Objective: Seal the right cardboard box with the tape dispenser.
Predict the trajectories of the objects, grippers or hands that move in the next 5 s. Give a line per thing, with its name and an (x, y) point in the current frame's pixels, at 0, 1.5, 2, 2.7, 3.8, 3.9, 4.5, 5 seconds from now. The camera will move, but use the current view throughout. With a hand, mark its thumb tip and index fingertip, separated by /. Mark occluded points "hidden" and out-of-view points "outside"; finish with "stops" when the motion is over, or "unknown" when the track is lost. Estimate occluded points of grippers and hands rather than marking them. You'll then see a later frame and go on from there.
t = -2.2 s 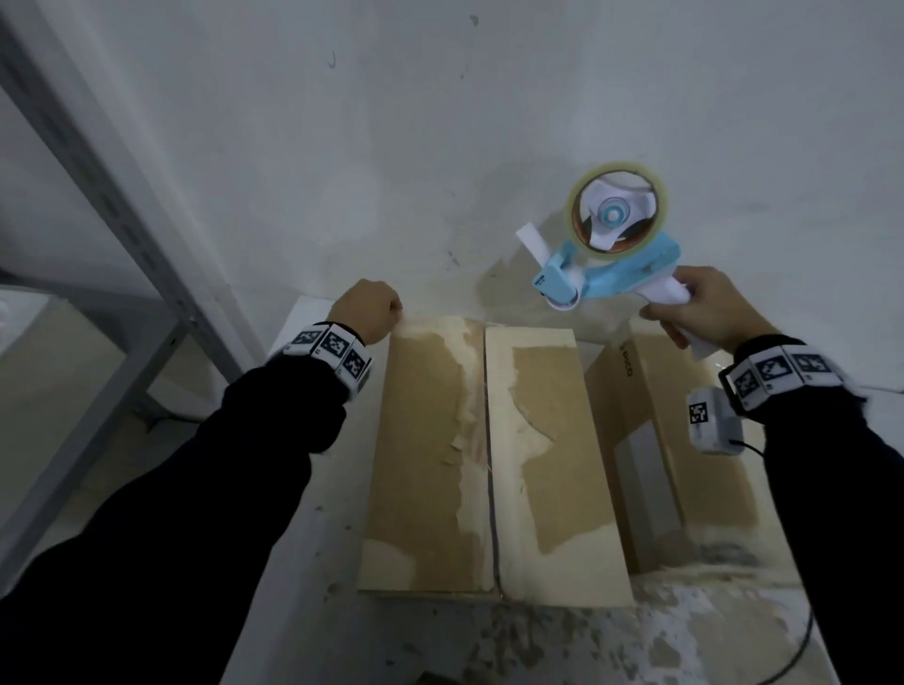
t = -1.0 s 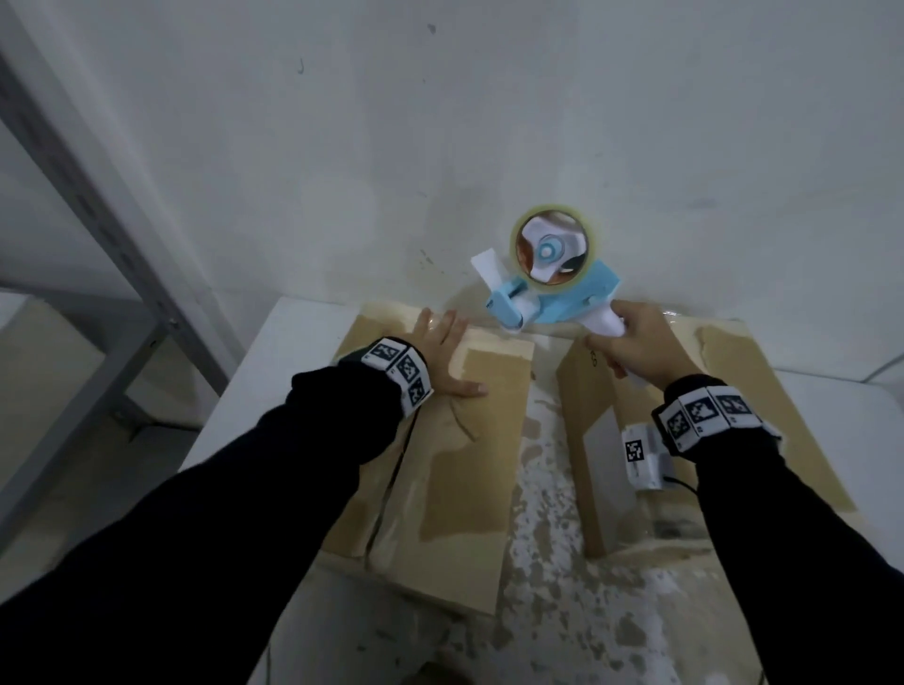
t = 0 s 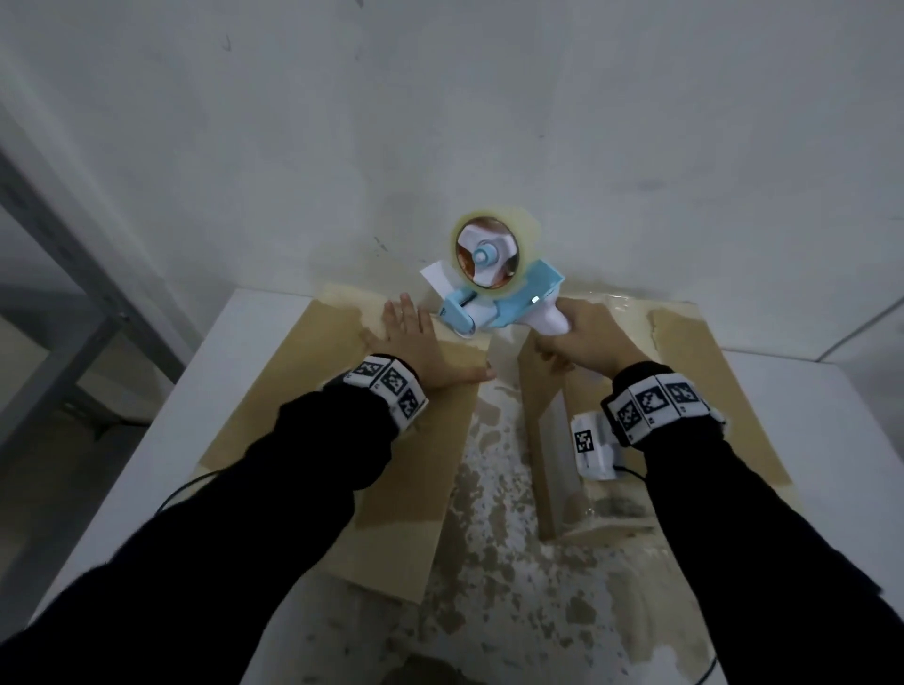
blue and white tape dispenser: (497, 287) (551, 334) (473, 308) (486, 331) (383, 332) (333, 345) (127, 455) (117, 487)
worn cardboard box with a white shipping label: (346, 438) (332, 418) (284, 439) (274, 444) (300, 458) stops
left hand: (497, 367)/(421, 302) (488, 374)/(452, 312) (437, 363)/(381, 317) (420, 371)/(371, 307) (158, 444)/(163, 429) (138, 434)/(162, 432) (69, 489)/(85, 473) (64, 522)/(99, 495)
right hand: (541, 342)/(539, 331) (604, 387)/(604, 374) (535, 351)/(533, 336) (552, 361)/(557, 362) (423, 419)/(434, 417) (375, 434)/(383, 438) (226, 526)/(223, 545) (211, 552)/(205, 562)

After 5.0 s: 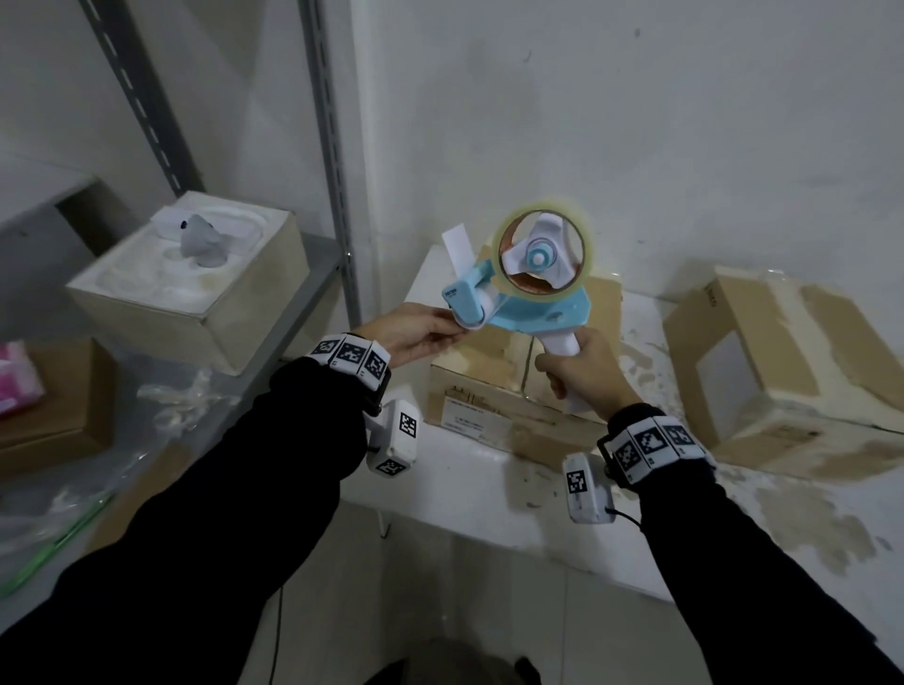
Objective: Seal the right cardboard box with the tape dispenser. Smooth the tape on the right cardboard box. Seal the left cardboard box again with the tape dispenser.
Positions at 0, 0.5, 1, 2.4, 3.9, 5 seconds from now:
blue and white tape dispenser: (534, 294) (627, 282) (691, 414) (643, 399) (643, 399) (659, 428)
left hand: (461, 328)/(468, 321) (473, 322)/(471, 322) (468, 337)/(455, 312) (511, 264)/(509, 242) (510, 272)/(505, 249) (510, 328)/(496, 301)
right hand: (542, 363)/(550, 361) (605, 361)/(615, 339) (673, 473)/(679, 474) (535, 267)/(536, 247) (584, 288)/(598, 270) (630, 450)/(687, 466)

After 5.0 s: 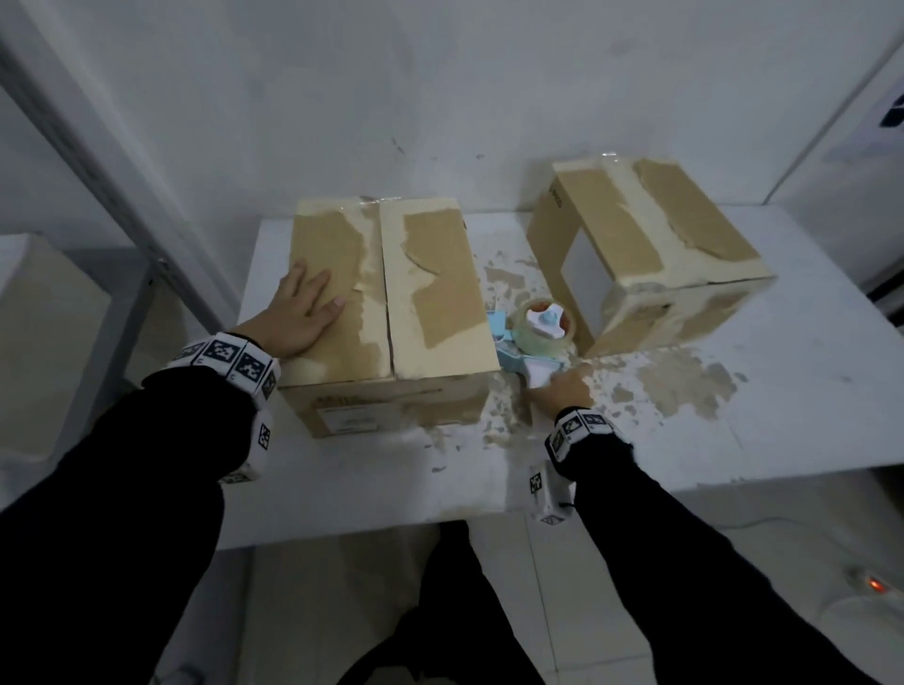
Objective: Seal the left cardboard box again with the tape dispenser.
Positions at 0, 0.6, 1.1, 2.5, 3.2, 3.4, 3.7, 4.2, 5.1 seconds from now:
blue and white tape dispenser: (534, 349) (559, 240) (466, 116) (294, 321) (297, 324) (314, 324) (319, 318) (308, 324) (376, 317)
left hand: (344, 299)/(326, 271) (346, 280)/(336, 266) (365, 161)/(401, 179) (274, 387)/(249, 352) (282, 392)/(262, 358) (273, 387)/(274, 362) (280, 384)/(286, 370) (298, 385)/(286, 372) (325, 383)/(323, 385)
right hand: (517, 377)/(573, 372) (545, 309)/(561, 323) (469, 237)/(492, 241) (356, 358)/(363, 352) (361, 360)/(369, 341) (371, 358)/(377, 347) (369, 358)/(377, 343) (371, 367)/(366, 341) (429, 358)/(443, 355)

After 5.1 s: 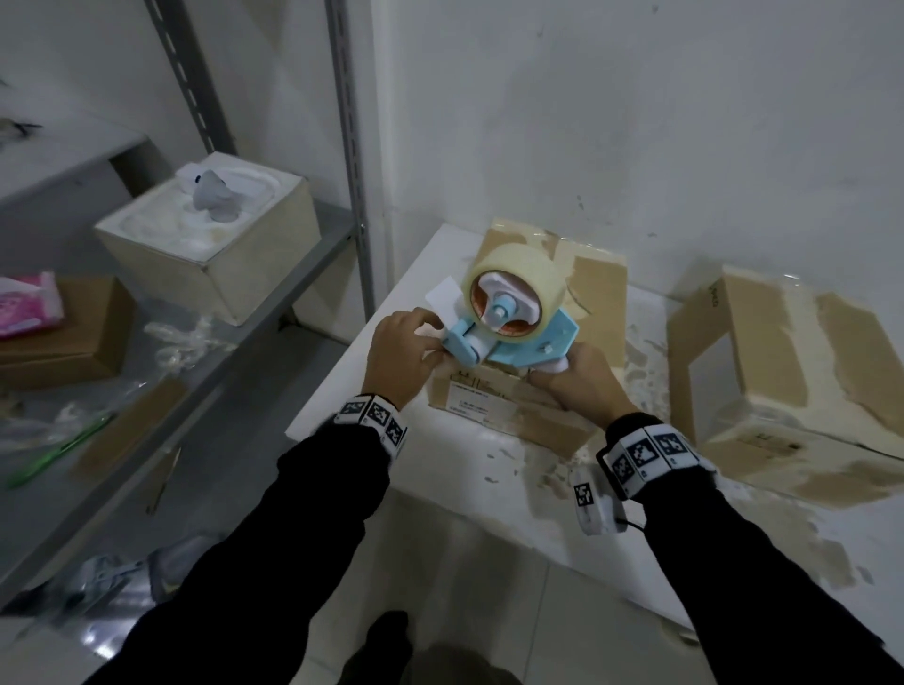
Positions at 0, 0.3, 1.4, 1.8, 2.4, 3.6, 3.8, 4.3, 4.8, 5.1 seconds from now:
blue and white tape dispenser: (508, 319) (511, 319) (610, 350) (624, 336) (729, 353) (722, 370) (729, 374) (674, 370) (700, 373) (714, 380)
worn cardboard box with a white shipping label: (534, 339) (534, 339) (534, 339) (534, 339) (534, 339) (541, 324) (556, 325) (535, 318) stops
left hand: (442, 357)/(439, 358) (451, 358)/(451, 353) (461, 354)/(462, 343) (524, 381)/(529, 362) (524, 374)/(532, 356) (525, 367)/(536, 351) (562, 386)/(567, 356) (563, 390)/(568, 361) (596, 381)/(584, 358) (602, 379)/(586, 360)
right hand: (532, 374)/(545, 377) (533, 375)/(544, 376) (640, 404)/(644, 395) (659, 395)/(663, 388) (745, 408)/(753, 402) (745, 420)/(749, 412) (756, 430)/(770, 423) (708, 417)/(710, 411) (721, 424)/(733, 420) (732, 430)/(738, 418)

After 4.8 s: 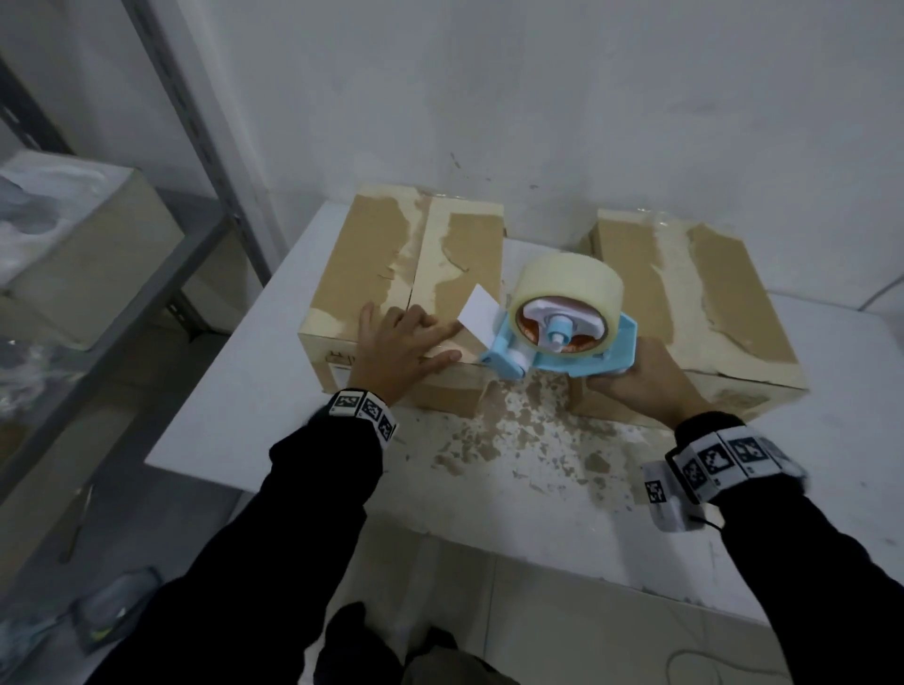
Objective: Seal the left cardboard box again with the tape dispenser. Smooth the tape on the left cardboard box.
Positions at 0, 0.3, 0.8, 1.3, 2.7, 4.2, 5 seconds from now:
blue and white tape dispenser: (557, 329) (574, 334) (574, 363) (576, 367) (578, 365) (588, 441) (539, 480)
left hand: (458, 353)/(450, 330) (460, 351)/(453, 332) (462, 357)/(465, 334) (455, 360)/(467, 325) (493, 357)/(461, 330) (468, 368)/(465, 322) (387, 361)/(401, 323)
right hand: (582, 378)/(590, 373) (595, 382)/(599, 369) (570, 401)/(578, 381) (574, 397)/(578, 381) (572, 404)/(580, 390) (582, 486)/(588, 483) (555, 460)/(607, 464)

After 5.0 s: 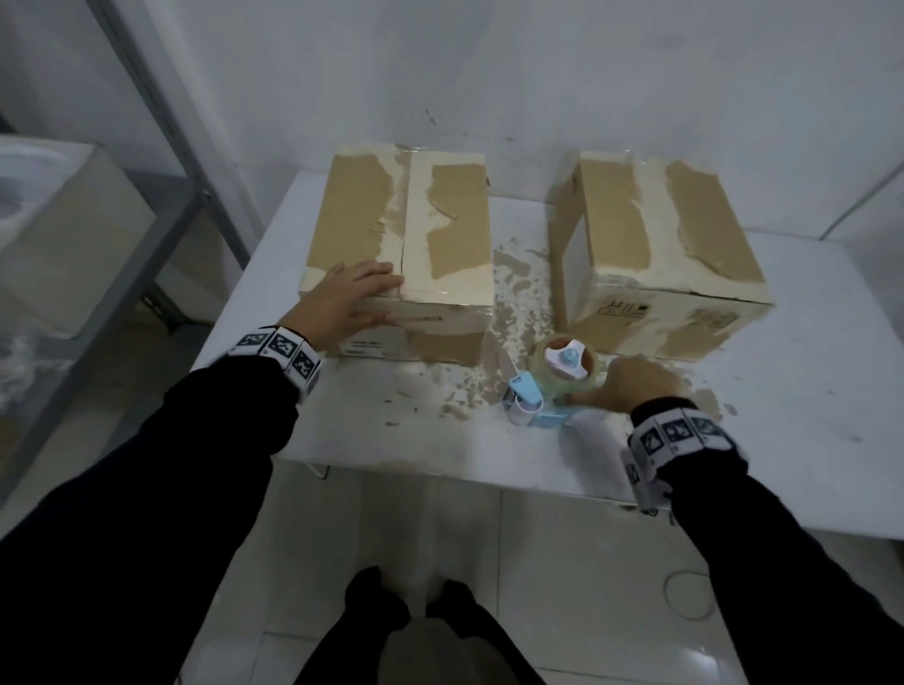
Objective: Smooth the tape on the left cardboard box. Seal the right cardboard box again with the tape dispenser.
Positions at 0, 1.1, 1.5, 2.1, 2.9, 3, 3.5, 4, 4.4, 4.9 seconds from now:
blue and white tape dispenser: (557, 386) (539, 384) (539, 384) (539, 384) (539, 384) (539, 384) (539, 384) (539, 384) (556, 386) (563, 263)
worn cardboard box with a white shipping label: (404, 251) (395, 242) (399, 243) (400, 241) (388, 212) stops
left hand: (390, 312)/(399, 275) (334, 293)/(360, 270) (330, 289)/(360, 261) (319, 291)/(341, 245) (313, 235)/(331, 212) (306, 242)/(332, 211) (315, 243)/(332, 216) (470, 350)/(481, 335) (470, 380)/(469, 358) (459, 311)/(450, 329)
right hand: (558, 392)/(606, 391) (385, 302)/(387, 270) (426, 304)/(428, 266) (465, 307)/(484, 260) (455, 259)/(455, 248) (457, 257)/(457, 252) (458, 286)/(463, 230) (555, 395)/(585, 403) (570, 426)/(596, 386) (584, 325)/(605, 288)

